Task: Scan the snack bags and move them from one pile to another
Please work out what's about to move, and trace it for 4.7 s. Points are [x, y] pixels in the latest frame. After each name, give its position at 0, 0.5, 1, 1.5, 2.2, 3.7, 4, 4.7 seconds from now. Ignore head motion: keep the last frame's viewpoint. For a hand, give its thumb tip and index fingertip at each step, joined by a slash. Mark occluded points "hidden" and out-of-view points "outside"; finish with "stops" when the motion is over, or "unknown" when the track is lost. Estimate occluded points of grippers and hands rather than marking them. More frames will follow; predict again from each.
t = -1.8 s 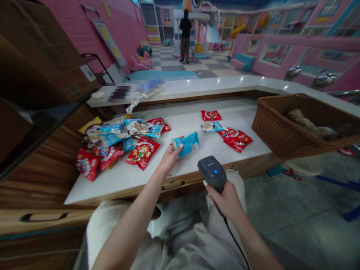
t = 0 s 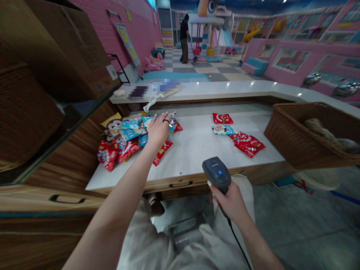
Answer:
blue snack bag: [224, 130] [224, 130] [223, 131] [195, 142] [192, 141] [181, 140] stops
red snack bag: [223, 119] [223, 119] [223, 119] [223, 119] [223, 119] [223, 119] [222, 117] [205, 154]
handheld barcode scanner: [217, 174] [224, 171] [227, 172] [215, 174] [205, 171] [228, 169] [232, 171] [225, 173]
left hand: [172, 126]/[175, 118] [211, 136]/[213, 124] [219, 135]/[222, 129] [191, 143]/[191, 143] [186, 144]/[187, 143] [216, 133]/[220, 122] [221, 125]/[222, 117] [204, 164]/[206, 153]
right hand: [210, 184]/[216, 194] [216, 180]/[222, 189] [220, 181]/[225, 190] [209, 185]/[213, 194] [198, 182]/[202, 189] [221, 178]/[225, 188] [226, 179]/[229, 187] unknown

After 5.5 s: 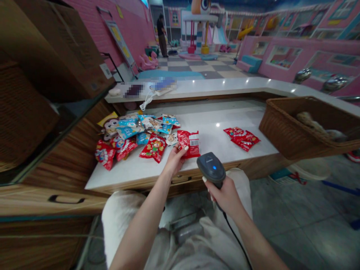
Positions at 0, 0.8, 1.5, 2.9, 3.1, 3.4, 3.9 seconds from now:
red snack bag: [188, 143] [188, 146] [177, 132] [168, 137] stops
red snack bag: [235, 133] [235, 133] [235, 133] [218, 132] [204, 134] [190, 145] [188, 145]
handheld barcode scanner: [211, 170] [210, 167] [215, 168] [238, 169] [230, 169] [214, 169] [208, 173]
left hand: [188, 146]/[185, 142] [187, 147]/[183, 145] [175, 139]/[175, 130] [214, 134]/[216, 130] [198, 135]/[198, 134] [180, 145]/[180, 146] [178, 144]/[177, 150]
right hand: [204, 179]/[210, 189] [203, 178]/[207, 186] [207, 178]/[212, 186] [229, 178]/[233, 189] [222, 179]/[225, 188] [207, 180]/[212, 187] [202, 183]/[206, 191]

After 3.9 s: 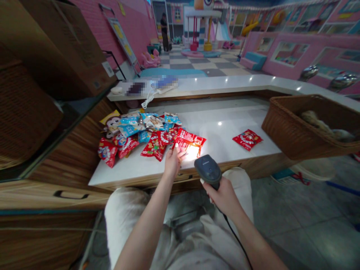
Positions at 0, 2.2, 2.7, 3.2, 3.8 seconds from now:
red snack bag: [190, 143] [168, 131] stops
red snack bag: [247, 139] [198, 144] [187, 143] [188, 143] [145, 143]
handheld barcode scanner: [209, 172] [222, 169] [211, 168] [211, 169] [212, 172]
left hand: [179, 143]/[179, 148] [183, 137]/[192, 136] [170, 140]/[182, 137] [170, 139]/[181, 136] [153, 148]/[147, 137]
right hand: [203, 181]/[207, 190] [215, 179]/[221, 190] [204, 178]/[209, 185] [203, 180]/[209, 187] [203, 183]/[211, 194]

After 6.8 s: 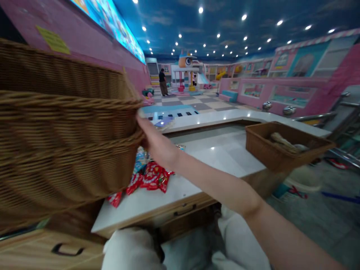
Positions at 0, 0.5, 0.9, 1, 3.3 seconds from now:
stack of two wicker baskets: hidden [304, 88] [313, 102] [305, 110] [300, 122]

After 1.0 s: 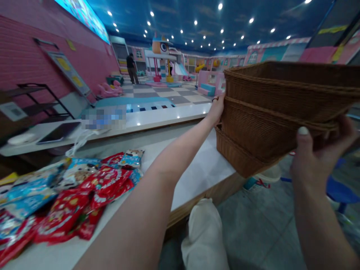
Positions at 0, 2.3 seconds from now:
stack of two wicker baskets: [278, 109] [272, 123]
left hand: [226, 88]/[229, 91] [229, 133]/[223, 118]
right hand: [298, 137]/[338, 113] [293, 148]/[311, 135]

